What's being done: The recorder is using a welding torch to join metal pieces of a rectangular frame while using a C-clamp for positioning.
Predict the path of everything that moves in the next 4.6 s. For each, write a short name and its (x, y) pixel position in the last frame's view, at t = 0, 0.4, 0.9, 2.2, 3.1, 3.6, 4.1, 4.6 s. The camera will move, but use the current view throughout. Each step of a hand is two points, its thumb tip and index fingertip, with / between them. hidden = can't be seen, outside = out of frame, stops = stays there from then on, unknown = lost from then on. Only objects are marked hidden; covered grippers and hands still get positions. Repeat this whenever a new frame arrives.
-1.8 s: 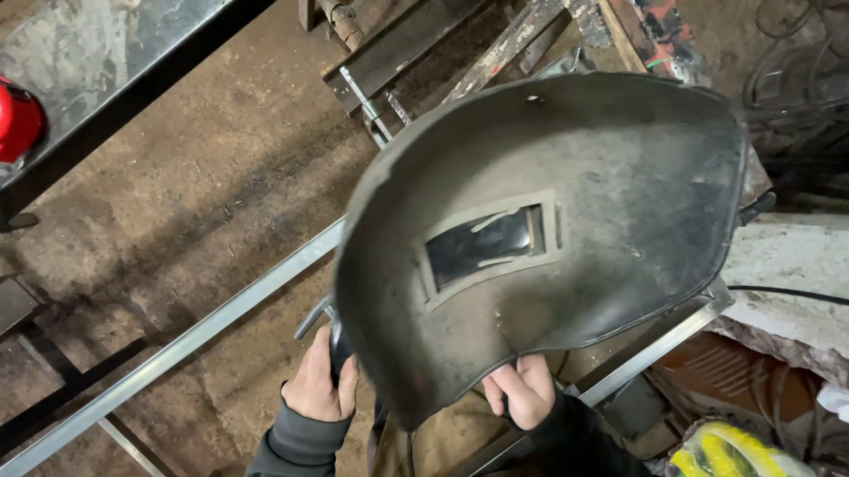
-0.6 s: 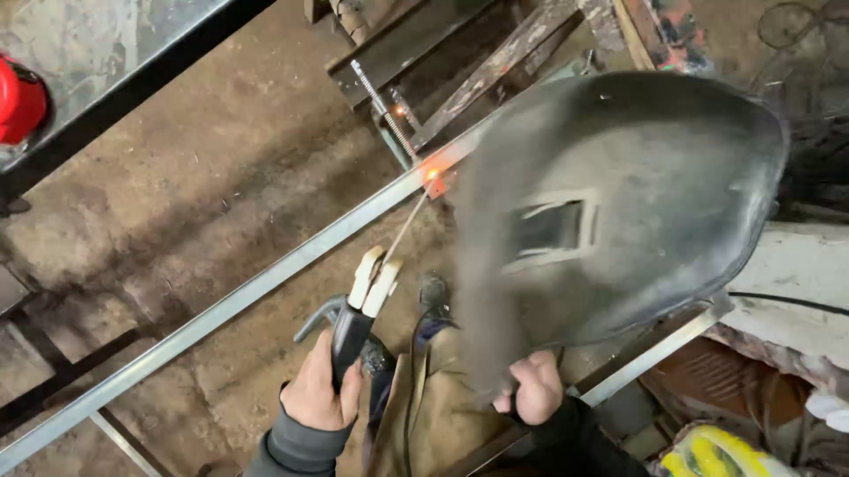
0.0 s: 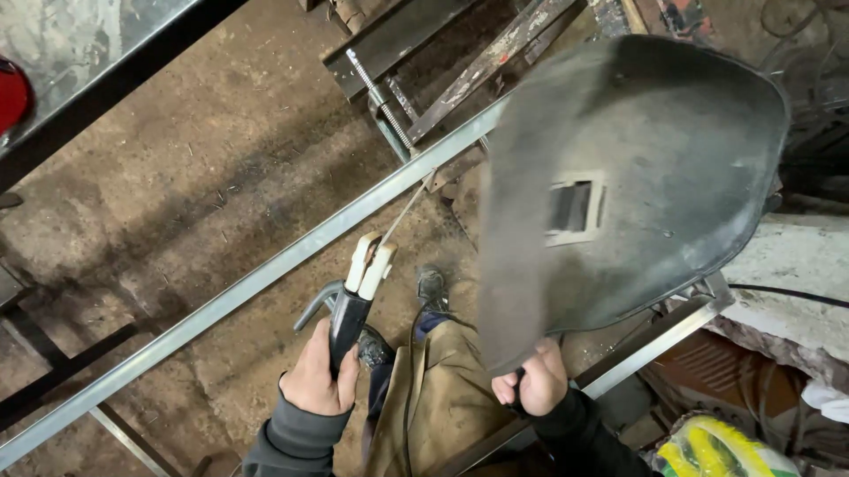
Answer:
dark handheld welding shield: (624, 192) (514, 238) (636, 196) (522, 236) (604, 199) (531, 225) (635, 184) (617, 186)
black and white electrode holder with rod: (353, 298) (350, 301) (347, 305) hidden (354, 304) (340, 335) (351, 307) (353, 309)
left hand: (353, 349)/(328, 315) (362, 353)/(352, 307) (348, 354)/(330, 322) (365, 361)/(358, 318) (353, 352)/(330, 319) stops
right hand: (523, 342)/(509, 357) (491, 361)/(478, 316) (512, 340)/(497, 356) (496, 365)/(481, 366) (516, 351)/(505, 373) (493, 358)/(487, 381) (528, 346)/(514, 359) (528, 341)/(507, 358)

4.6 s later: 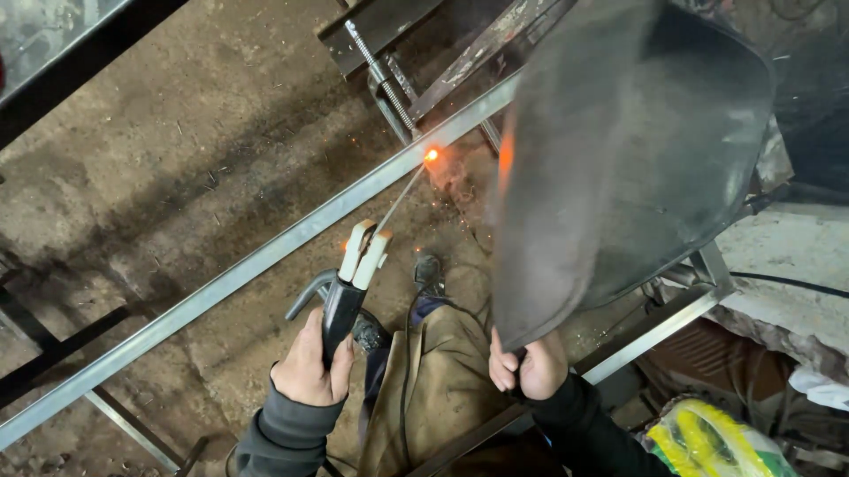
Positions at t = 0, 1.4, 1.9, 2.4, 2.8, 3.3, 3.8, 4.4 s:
dark handheld welding shield: (624, 159) (628, 158) (521, 199) (561, 186) (785, 232) (810, 416) (769, 397) (772, 404)
black and white electrode holder with rod: (348, 289) (342, 291) (331, 318) (342, 288) (304, 323) (441, 368) (471, 350) (485, 344)
left hand: (347, 338)/(321, 305) (342, 338)/(318, 306) (345, 336)/(321, 305) (342, 342)/(318, 312) (325, 387)/(310, 374) (424, 421)/(417, 379) (454, 401)/(447, 364) (467, 390)/(462, 353)
right hand: (527, 320)/(506, 336) (531, 321)/(505, 329) (487, 342)/(480, 364) (496, 343)/(487, 354) (587, 357)/(591, 359) (631, 446)/(608, 432) (620, 455)/(593, 445) (623, 464)/(599, 466)

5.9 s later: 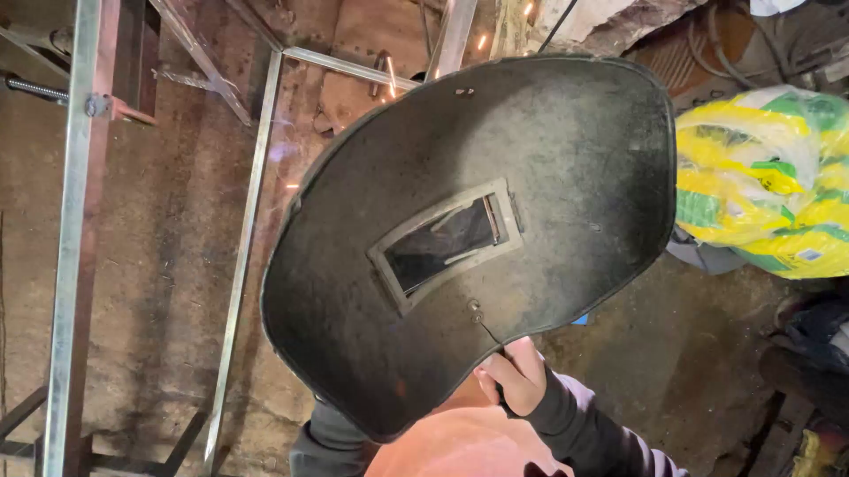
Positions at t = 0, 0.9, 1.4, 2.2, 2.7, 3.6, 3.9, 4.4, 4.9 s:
dark handheld welding shield: (471, 232) (577, 183) (598, 170) (480, 209) (601, 168) (460, 228) (545, 189) (578, 174) (461, 229)
black and white electrode holder with rod: hidden (356, 311) (363, 308) (351, 350) (358, 311) (359, 311) (359, 311) (368, 315) (355, 379)
left hand: (362, 391)/(348, 351) (365, 356)/(337, 331) (369, 354)/(340, 330) (368, 353)/(341, 324) (366, 356)/(341, 330) (394, 378)/(379, 337) (368, 357)/(339, 333) (374, 359)/(344, 337) (377, 367)/(347, 332)
right hand: (486, 358)/(479, 368) (507, 339)/(492, 341) (523, 329)/(498, 337) (479, 350)/(478, 371) (523, 324)/(506, 341) (474, 357)/(473, 380) (498, 347)/(490, 360) (521, 333)/(497, 338) (479, 360)/(477, 380)

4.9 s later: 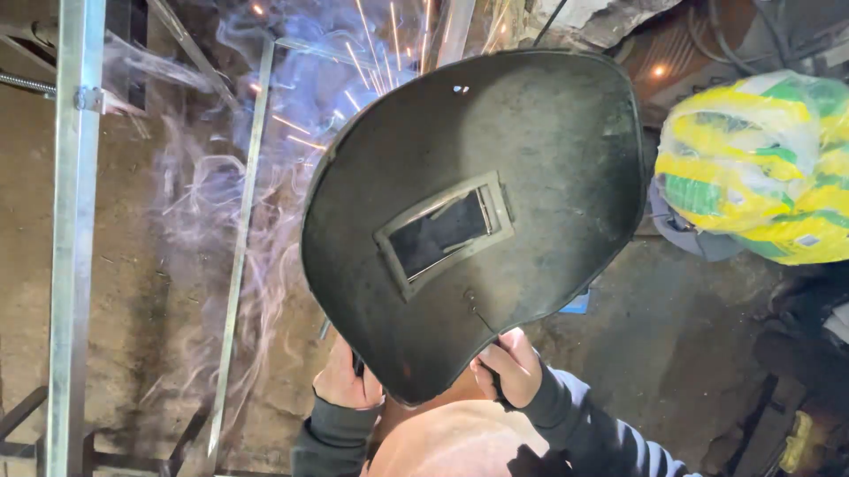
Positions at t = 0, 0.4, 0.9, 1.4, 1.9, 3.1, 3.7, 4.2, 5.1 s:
dark handheld welding shield: (467, 212) (550, 116) (339, 125) (245, 223) (139, 362) (81, 384) (47, 427) (87, 440) (200, 459)
black and white electrode holder with rod: (357, 360) (359, 323) (298, 469) outside outside outside outside outside outside
left hand: (379, 349)/(350, 314) (383, 367)/(363, 355) outside outside outside outside outside outside outside
right hand: (482, 344)/(479, 364) (503, 301)/(500, 313) (426, 225)/(438, 245) (398, 308)/(380, 314) (318, 402)/(312, 407) (281, 459)/(293, 457) outside outside outside

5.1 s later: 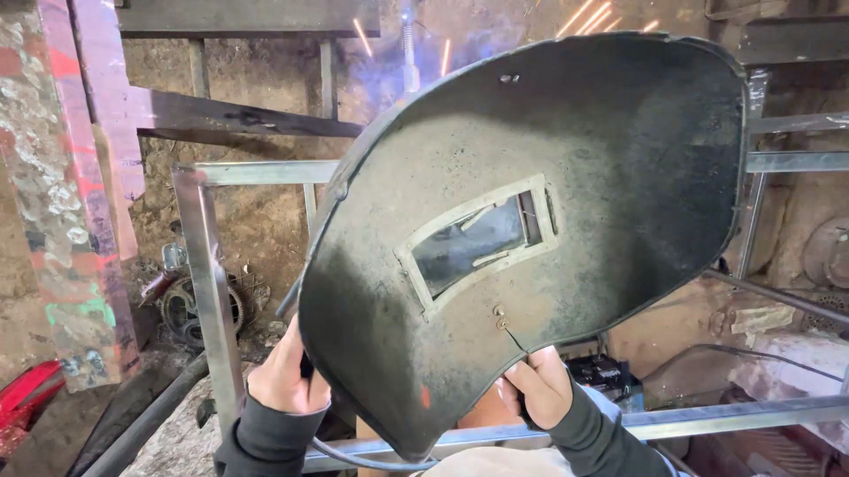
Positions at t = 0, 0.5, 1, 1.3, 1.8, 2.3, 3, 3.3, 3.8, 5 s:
dark handheld welding shield: (517, 225) (506, 215) (652, 160) (660, 151) (540, 181) (595, 160) (580, 154) (524, 189) (625, 155) (522, 194)
black and white electrode holder with rod: (304, 360) (312, 363) (341, 266) (351, 258) (331, 292) (351, 261) (353, 251) (335, 294) (346, 254) (332, 290)
left hand: (331, 347)/(307, 297) (339, 347)/(307, 299) (337, 326)/(311, 294) (347, 323)/(317, 289) (343, 312)/(317, 281) (349, 323)/(322, 293) (347, 312)/(320, 279) (345, 311)/(321, 280) (343, 315)/(315, 284) (344, 319)/(322, 289)
right hand: (505, 358)/(494, 365) (507, 345)/(503, 360) (558, 307)/(531, 320) (562, 305)/(536, 319) (516, 326)/(504, 331) (537, 317)/(528, 325) (531, 316)/(513, 325) (516, 331)/(509, 346) (547, 312)/(523, 323) (511, 335)/(499, 345)

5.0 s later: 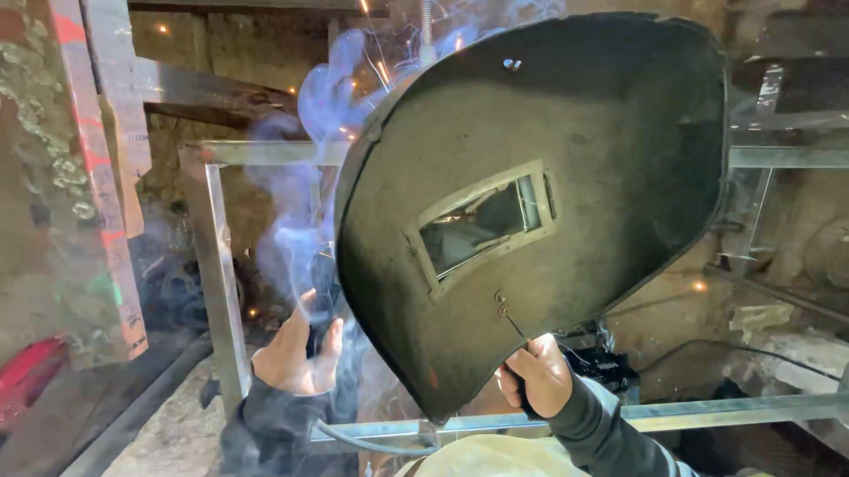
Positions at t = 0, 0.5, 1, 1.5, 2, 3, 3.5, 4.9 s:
dark handheld welding shield: (524, 199) (663, 187) (653, 178) (633, 230) (635, 259) (602, 276) (471, 296) (554, 275)
black and white electrode holder with rod: (322, 294) (246, 272) (254, 324) (284, 353) (319, 335) (328, 328) hidden (326, 321)
left hand: (334, 324)/(311, 293) (275, 347)/(281, 341) (274, 389)/(281, 372) (286, 417)/(263, 386) (310, 393)/(286, 357) (317, 381)/(295, 347) (319, 385)/(314, 356) (316, 377)/(292, 347)
right hand: (508, 346)/(495, 355) (563, 348)/(533, 345) (536, 346)/(505, 341) (528, 369)/(503, 368) (527, 386)/(500, 387) (491, 415)/(469, 429) (453, 431)/(445, 423) (482, 418)/(463, 429)

